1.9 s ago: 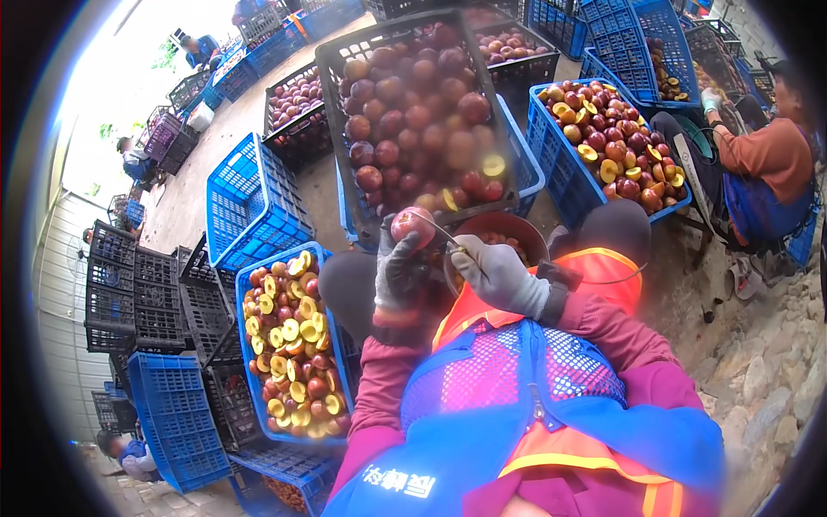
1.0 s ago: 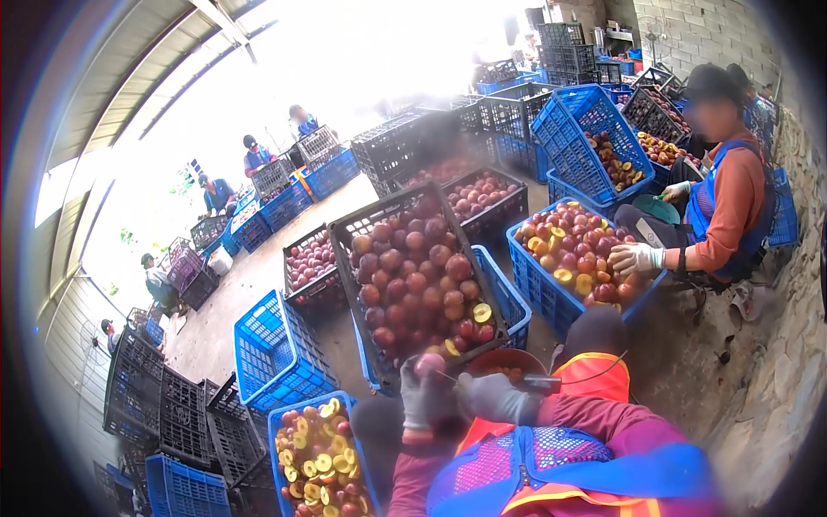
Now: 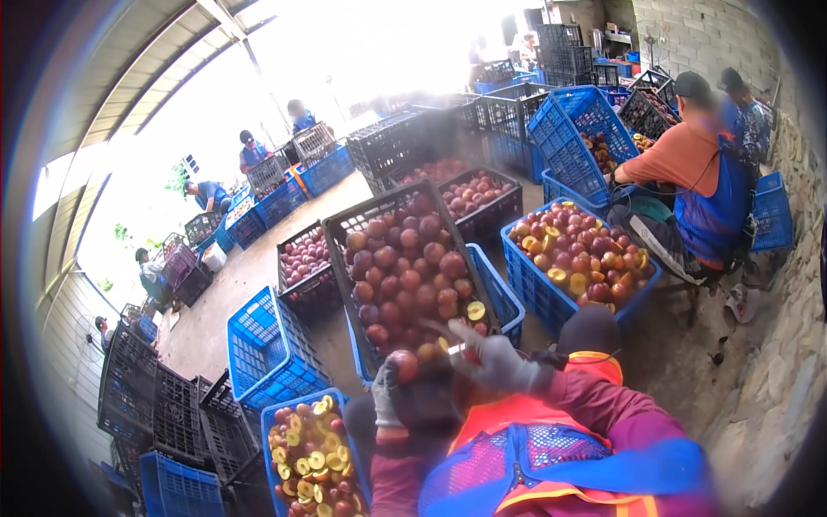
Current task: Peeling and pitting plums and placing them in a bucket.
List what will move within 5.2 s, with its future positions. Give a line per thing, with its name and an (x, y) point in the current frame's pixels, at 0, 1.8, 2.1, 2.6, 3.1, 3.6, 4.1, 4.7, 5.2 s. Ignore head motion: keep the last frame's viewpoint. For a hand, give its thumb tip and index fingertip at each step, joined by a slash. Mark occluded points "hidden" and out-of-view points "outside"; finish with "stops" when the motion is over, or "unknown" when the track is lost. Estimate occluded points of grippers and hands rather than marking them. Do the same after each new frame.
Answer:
curved knife with red handle: (455, 349) (469, 358) (461, 296) (464, 334) (467, 325) (437, 354) (444, 358) (466, 354) (445, 367)
red plum: (402, 366) (421, 378) (359, 385) hidden hidden hidden hidden hidden hidden
red plum: hidden hidden hidden hidden (421, 331) (427, 366) (434, 369) (417, 360) (421, 362)
left hand: (390, 364)/(402, 357) (439, 381)/(431, 364) (358, 385)/(361, 382) (410, 344)/(400, 325) (424, 336)/(423, 322) (435, 372)/(435, 351) (442, 373)/(445, 365) (431, 368)/(420, 351) (416, 367)/(419, 351)
right hand: (455, 361)/(453, 340) (453, 328)/(450, 344) (453, 306)/(460, 316) (464, 344)/(465, 349) (475, 331)/(465, 331) (445, 362)/(442, 346) (448, 374)/(445, 354) (478, 365)/(476, 358) (456, 381)/(454, 373)

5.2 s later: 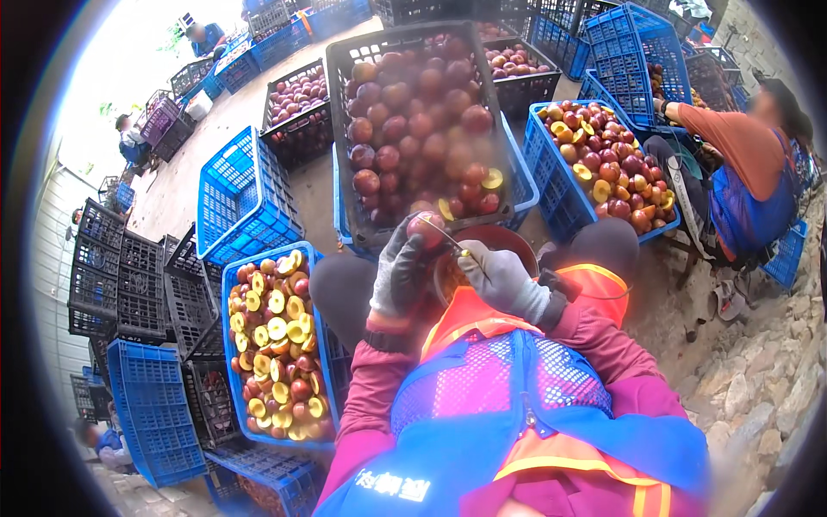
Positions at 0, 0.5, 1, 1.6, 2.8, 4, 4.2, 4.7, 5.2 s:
curved knife with red handle: (452, 242) (452, 250) (454, 258) (479, 215) (479, 210) (460, 204) (440, 216) (437, 244) (442, 241)
red plum: (425, 229) (428, 227) (433, 228) (476, 233) (350, 253) hidden hidden hidden hidden
red-orange plum: hidden hidden hidden hidden hidden (415, 217) (420, 238) (432, 268) (429, 258)
left hand: (418, 234)/(425, 213) (407, 227)/(420, 219) (415, 216)/(438, 228) (474, 245)/(464, 232) (351, 262)/(356, 256) (423, 237)/(404, 195) (432, 261)/(414, 217) (449, 287)/(431, 240) (432, 272)/(441, 248)
right hand: (464, 262)/(462, 251) (459, 274)/(461, 267) (474, 278)/(476, 247) (459, 231)/(462, 234) (468, 179)/(463, 194) (471, 202)/(450, 196) (449, 226)/(434, 214) (439, 258)/(443, 256) (447, 253)/(441, 239)

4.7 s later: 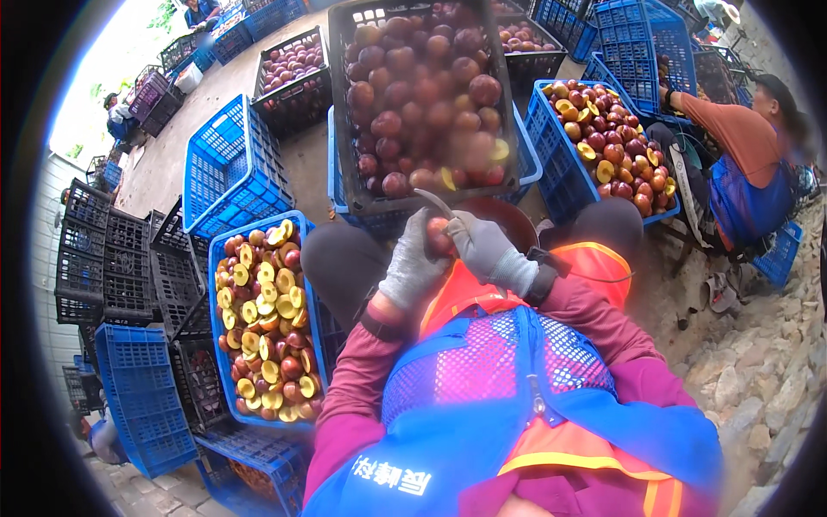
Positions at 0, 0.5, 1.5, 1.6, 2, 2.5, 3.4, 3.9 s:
curved knife with red handle: (445, 211) (451, 208) (459, 223) (463, 227) (454, 230) (461, 242) (451, 231) (483, 187)
red-orange plum: (439, 237) (440, 224) (434, 207) (440, 207) (429, 203) (420, 210) (456, 238) (455, 246)
left hand: (457, 257)/(439, 206) (444, 239)/(453, 213) (445, 219)/(434, 197) (448, 218)/(436, 198) (420, 198)/(426, 193) (394, 207)/(430, 214) (435, 223)/(464, 234) (472, 272)/(474, 249)
right hand: (448, 225)/(450, 224) (456, 221)/(449, 205) (467, 244)/(467, 236) (464, 246)/(466, 239) (459, 250)/(466, 244) (472, 253)/(468, 225) (445, 243)/(467, 231) (459, 203)/(461, 214)

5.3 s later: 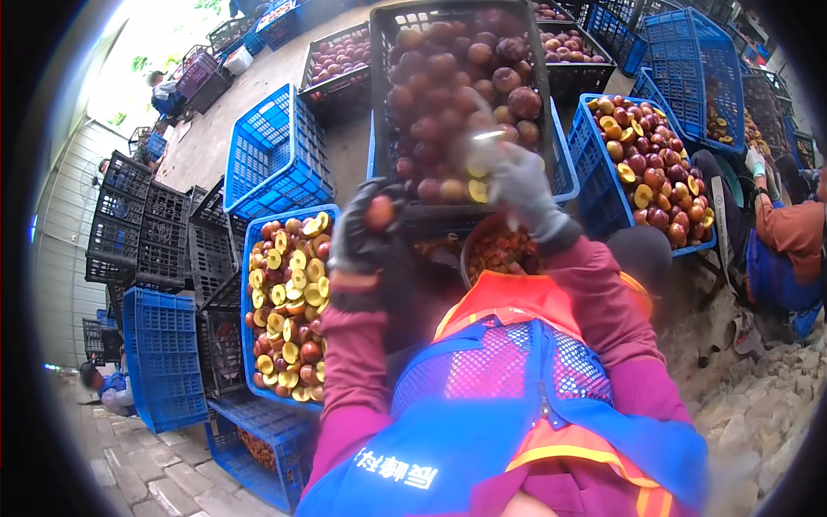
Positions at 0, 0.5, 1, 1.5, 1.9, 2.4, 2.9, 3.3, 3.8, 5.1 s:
curved knife with red handle: (487, 134) (516, 194) (544, 194) (484, 204) (488, 206) (489, 217) (483, 228) (484, 235) (476, 237) (496, 257)
purple plum: hidden hidden (438, 158) (457, 221) (470, 234) (470, 226) (450, 210) (463, 216) (455, 213) (480, 249)
left hand: (365, 190)/(378, 183) (428, 180)/(411, 165) (432, 160)/(443, 157) (446, 224)/(476, 208) (464, 232)/(482, 225) (477, 224)/(463, 204) (450, 220)/(451, 195) (456, 219)/(464, 203) (455, 211)/(455, 208) (486, 253)/(496, 250)
right hand: (480, 157)/(478, 154) (522, 198)/(507, 202) (550, 202)/(532, 200) (495, 217)/(482, 200) (493, 222)/(491, 225) (503, 233)/(507, 226) (489, 250)/(488, 238) (483, 250)/(491, 246) (480, 254)/(490, 251) (477, 250)/(490, 241)

